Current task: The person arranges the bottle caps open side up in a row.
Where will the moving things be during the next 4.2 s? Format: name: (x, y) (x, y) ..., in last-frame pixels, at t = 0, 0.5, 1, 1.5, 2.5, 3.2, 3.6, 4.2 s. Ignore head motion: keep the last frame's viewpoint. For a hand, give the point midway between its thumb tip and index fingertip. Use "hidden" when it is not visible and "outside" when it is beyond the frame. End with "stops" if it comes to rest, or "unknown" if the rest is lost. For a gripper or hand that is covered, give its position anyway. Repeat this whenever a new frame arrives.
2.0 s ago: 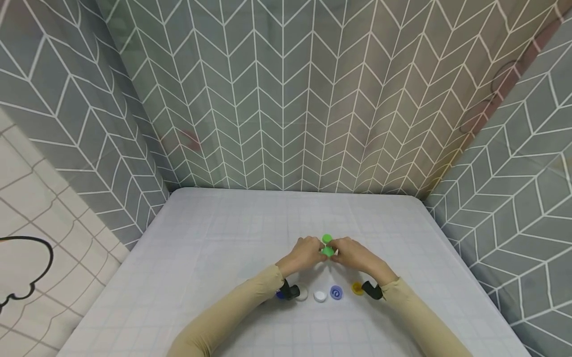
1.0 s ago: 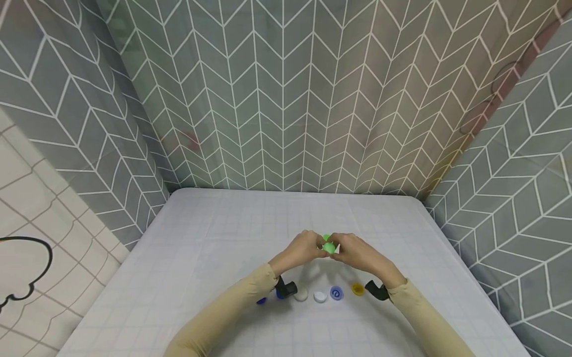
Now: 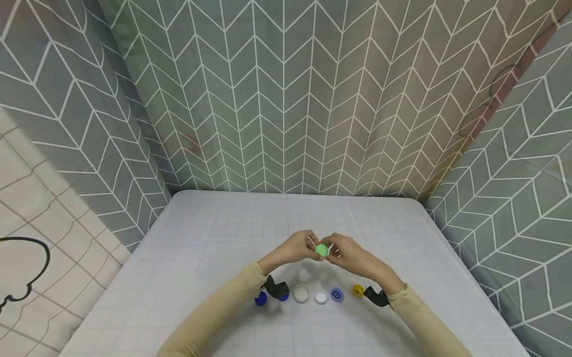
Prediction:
light green bottle cap: (322, 250) (321, 247) (324, 251) (323, 250) (365, 264) (385, 281) stops
left hand: (320, 255) (321, 253) (320, 253) (322, 255) (363, 270) (384, 288) (383, 288) (378, 284)
right hand: (322, 254) (322, 254) (323, 255) (323, 253) (366, 270) (389, 288) (386, 288) (376, 280)

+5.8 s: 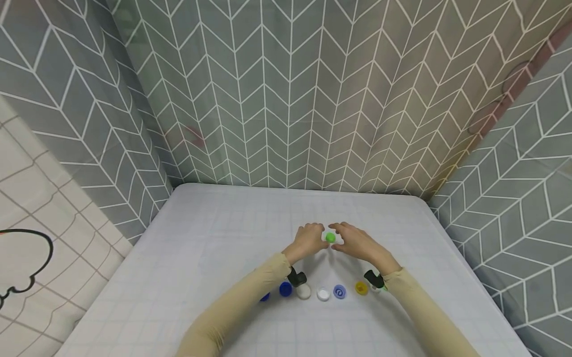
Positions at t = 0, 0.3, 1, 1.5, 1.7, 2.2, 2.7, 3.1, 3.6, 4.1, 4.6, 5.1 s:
small bright green bottle cap: (331, 238) (331, 238) (329, 238) (329, 240) (329, 242) (328, 243) (329, 244) (330, 248) (333, 249) (329, 252) (331, 251) (346, 249)
left hand: (325, 240) (323, 245) (325, 245) (324, 247) (325, 245) (326, 247) (327, 247) (327, 253) (330, 254) (326, 256) (330, 251) (343, 255)
right hand: (330, 239) (329, 241) (330, 245) (330, 244) (329, 245) (329, 247) (329, 248) (331, 252) (332, 254) (329, 254) (331, 255) (346, 254)

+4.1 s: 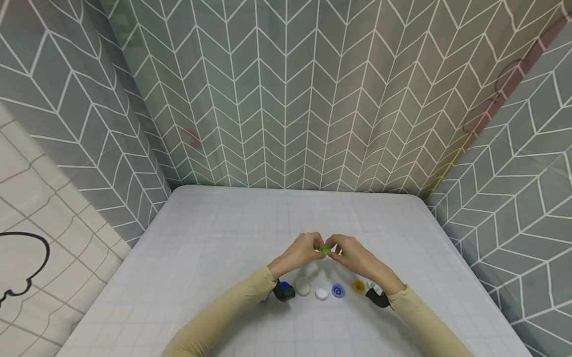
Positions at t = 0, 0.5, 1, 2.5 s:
small bright green bottle cap: (326, 251) (328, 250) (343, 247) (408, 278)
left hand: (324, 256) (327, 250) (341, 254) (404, 283)
right hand: (327, 253) (329, 254) (344, 252) (409, 283)

